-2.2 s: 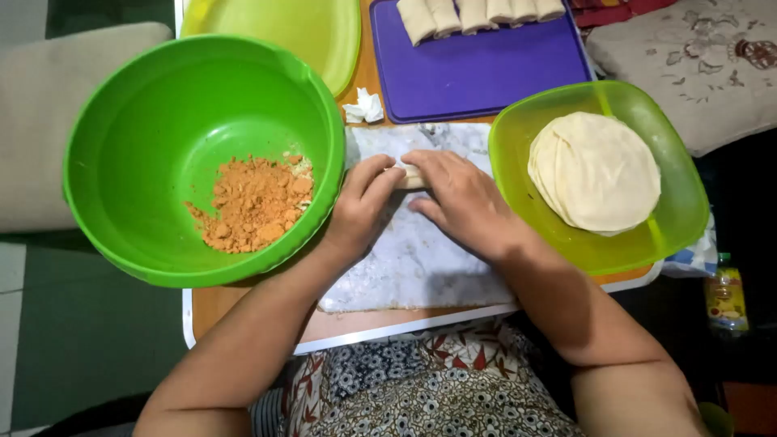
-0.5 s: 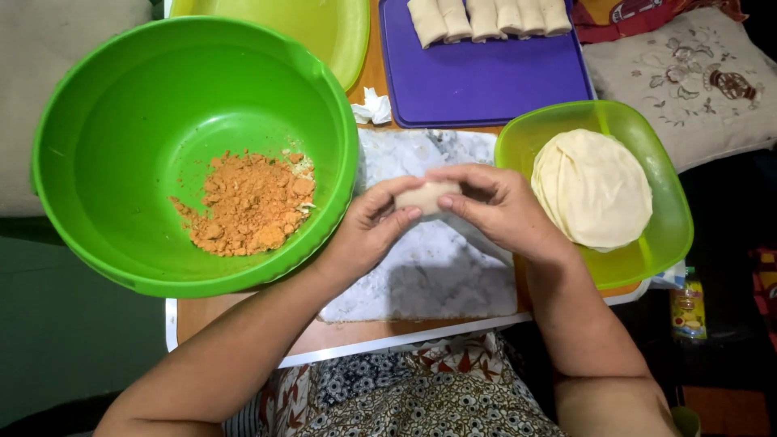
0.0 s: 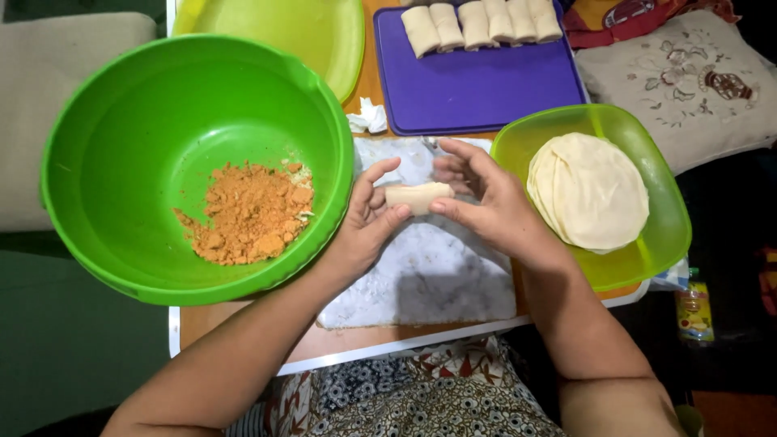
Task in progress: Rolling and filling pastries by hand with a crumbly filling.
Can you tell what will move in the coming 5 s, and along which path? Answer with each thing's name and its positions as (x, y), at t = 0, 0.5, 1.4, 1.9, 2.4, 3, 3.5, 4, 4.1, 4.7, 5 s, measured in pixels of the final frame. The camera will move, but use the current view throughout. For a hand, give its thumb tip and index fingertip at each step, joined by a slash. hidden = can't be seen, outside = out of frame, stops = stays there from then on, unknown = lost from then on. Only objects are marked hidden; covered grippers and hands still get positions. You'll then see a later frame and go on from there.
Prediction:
rolled filled pastry: (418, 197) (416, 188) (419, 229) (419, 239) (413, 244) (412, 239) (414, 234) (417, 241) (416, 241) (408, 242) (407, 243)
left hand: (405, 210)/(398, 160) (402, 206)/(405, 171) (427, 247)/(441, 212) (428, 258)/(433, 228) (427, 261)/(431, 230) (425, 257)/(427, 225) (426, 255)/(425, 223) (427, 262)/(429, 231) stops
right hand: (436, 204)/(442, 143) (443, 192)/(441, 159) (465, 196)/(450, 190) (447, 222)/(436, 230) (440, 242)/(434, 237) (444, 231)/(435, 228) (432, 219)/(431, 209) (441, 218)/(435, 210) (439, 223)/(432, 215) (434, 239)/(430, 229) (427, 240)/(425, 224)

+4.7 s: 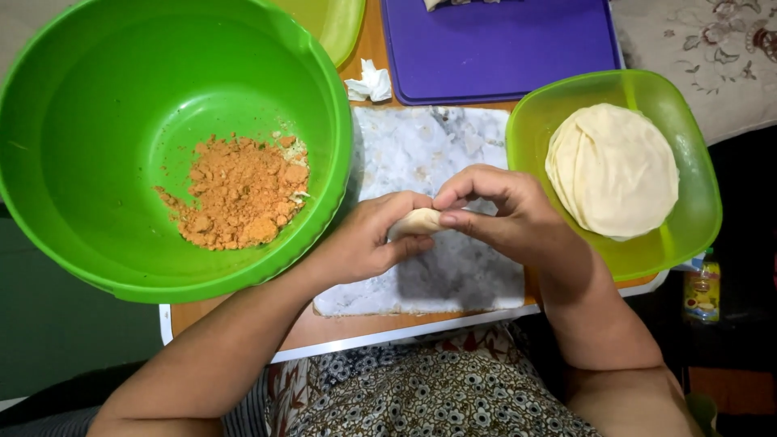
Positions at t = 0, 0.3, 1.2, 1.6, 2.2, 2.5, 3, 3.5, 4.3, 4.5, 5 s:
rolled filled pastry: (415, 223) (414, 224) (421, 220) (412, 211) (410, 205) (407, 206) (410, 205) (409, 211) (407, 215) (408, 213) (415, 211)
left hand: (431, 248)/(438, 212) (431, 247)/(436, 212) (433, 242)/(437, 207) (430, 228)/(429, 192) (427, 221)/(423, 185) (428, 221)/(423, 185) (433, 225)/(427, 184) (421, 241)/(432, 199) (402, 205)/(431, 204) (415, 224)/(433, 197) (418, 213)/(438, 191)
right hand: (445, 222)/(441, 209) (437, 222)/(436, 204) (456, 205)/(461, 189) (425, 219)/(437, 207) (422, 213)/(438, 208) (424, 211)/(430, 193) (427, 206)/(442, 200) (449, 211)/(446, 200) (418, 233)/(433, 225) (425, 218)/(438, 206) (429, 208)/(445, 189)

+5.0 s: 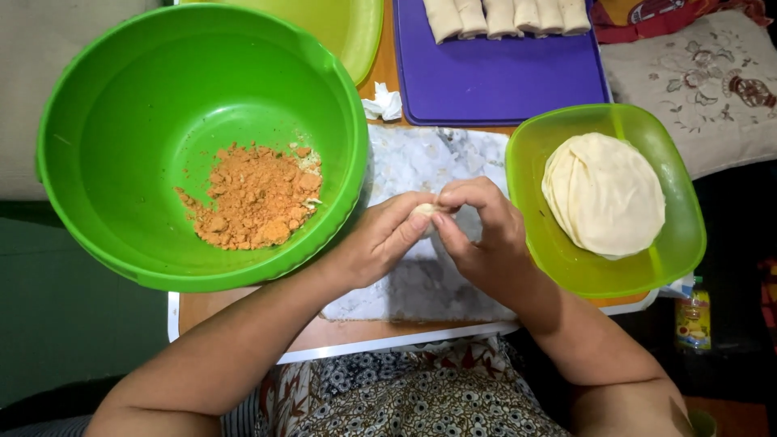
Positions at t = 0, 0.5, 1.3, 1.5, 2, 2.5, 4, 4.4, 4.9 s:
rolled filled pastry: (421, 216) (423, 217) (421, 223) (426, 232) (431, 188) outside outside stops
left hand: (424, 218)/(440, 202) (423, 213)/(446, 199) (422, 228)/(401, 158) (432, 235)/(386, 149) (434, 209)/(412, 138) (439, 207)/(444, 150) (435, 203)/(445, 154) (438, 213)/(459, 171) (498, 235)/(548, 201)
right hand: (434, 213)/(450, 193) (430, 213)/(437, 187) (419, 228)/(431, 170) (420, 248)/(405, 193) (467, 183)/(447, 115) outside outside (633, 47)/(637, 26) (649, 208)/(651, 193)

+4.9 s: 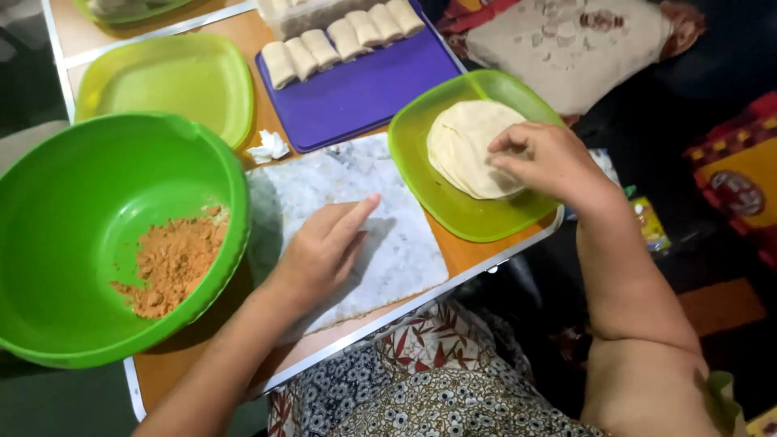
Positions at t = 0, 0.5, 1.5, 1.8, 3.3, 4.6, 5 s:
thin round dough wrapper: (477, 147) (466, 151) (467, 153) (464, 152) (465, 152) (353, 253) (365, 267)
left hand: (362, 239)/(375, 197) (455, 187)/(474, 167) (468, 196)/(472, 188) (471, 169)/(471, 161) (483, 135)/(477, 136) (356, 275)/(359, 264) (377, 256)/(371, 237)
right hand: (497, 165)/(498, 151) (503, 169)/(503, 161) (483, 208)/(491, 195) (487, 181)/(494, 174) (494, 151)/(495, 147) (397, 286)/(385, 246) (402, 313)/(399, 264)

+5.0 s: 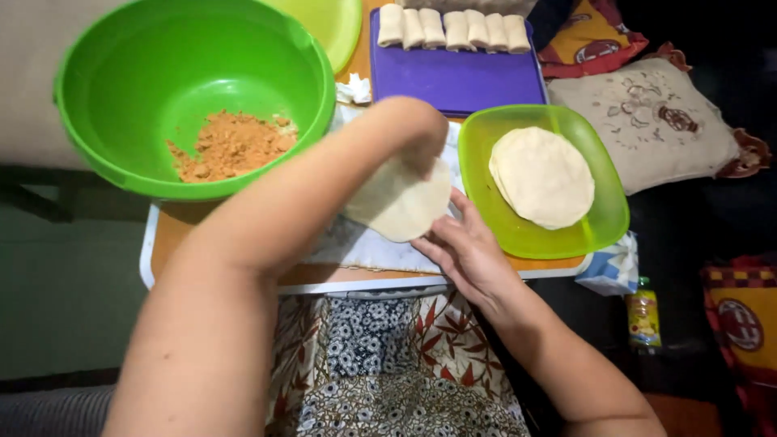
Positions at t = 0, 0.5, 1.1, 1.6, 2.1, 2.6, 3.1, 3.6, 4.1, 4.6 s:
thin round dough wrapper: (398, 198) (405, 201) (387, 205) (387, 194) (387, 196) (388, 197) (390, 192) (391, 196) (390, 194) (377, 164)
left hand: (420, 181)/(420, 166) (415, 141)/(433, 122) (372, 166)/(364, 163) (374, 155)/(371, 152) (370, 154)/(372, 145) (371, 156)/(376, 148) (375, 158)/(374, 145) (372, 159)/(372, 146) (363, 156)/(368, 136) (343, 150)/(360, 128)
right hand: (434, 219)/(442, 187) (465, 196)/(462, 168) (397, 165)/(399, 159) (393, 159)/(397, 147) (399, 160)/(397, 139) (397, 156)/(394, 136) (405, 140)/(406, 123) (402, 143)/(401, 125) (403, 141)/(397, 129) (350, 219)/(351, 201)

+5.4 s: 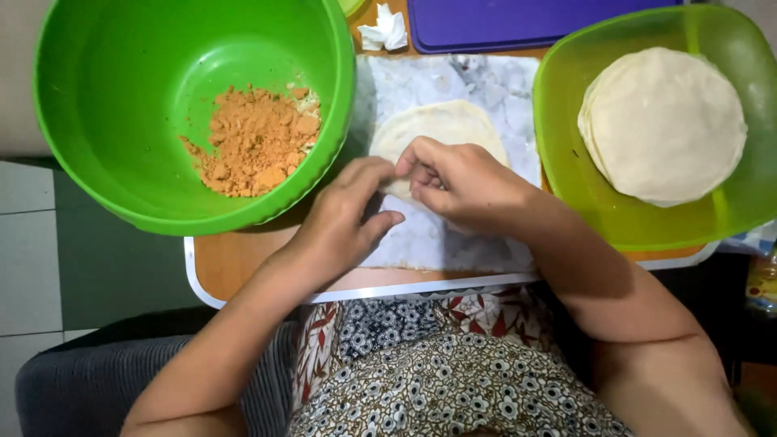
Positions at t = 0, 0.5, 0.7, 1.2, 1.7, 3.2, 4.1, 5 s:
thin round dough wrapper: (439, 148) (432, 172) (436, 165) (429, 164) (426, 162) (424, 165) (426, 165) (431, 168)
left hand: (399, 218)/(396, 171) (419, 202)/(405, 194) (419, 192)/(410, 191) (422, 208)/(415, 177) (425, 195)/(414, 192) (423, 204)/(419, 198) (424, 216)/(421, 207) (402, 297)/(406, 222)
right hand: (416, 193)/(407, 172) (424, 183)/(426, 158) (431, 232)/(441, 180) (446, 192)/(448, 170) (446, 182)/(445, 168) (434, 214)/(441, 186) (452, 202)/(453, 181) (439, 268)/(416, 244)

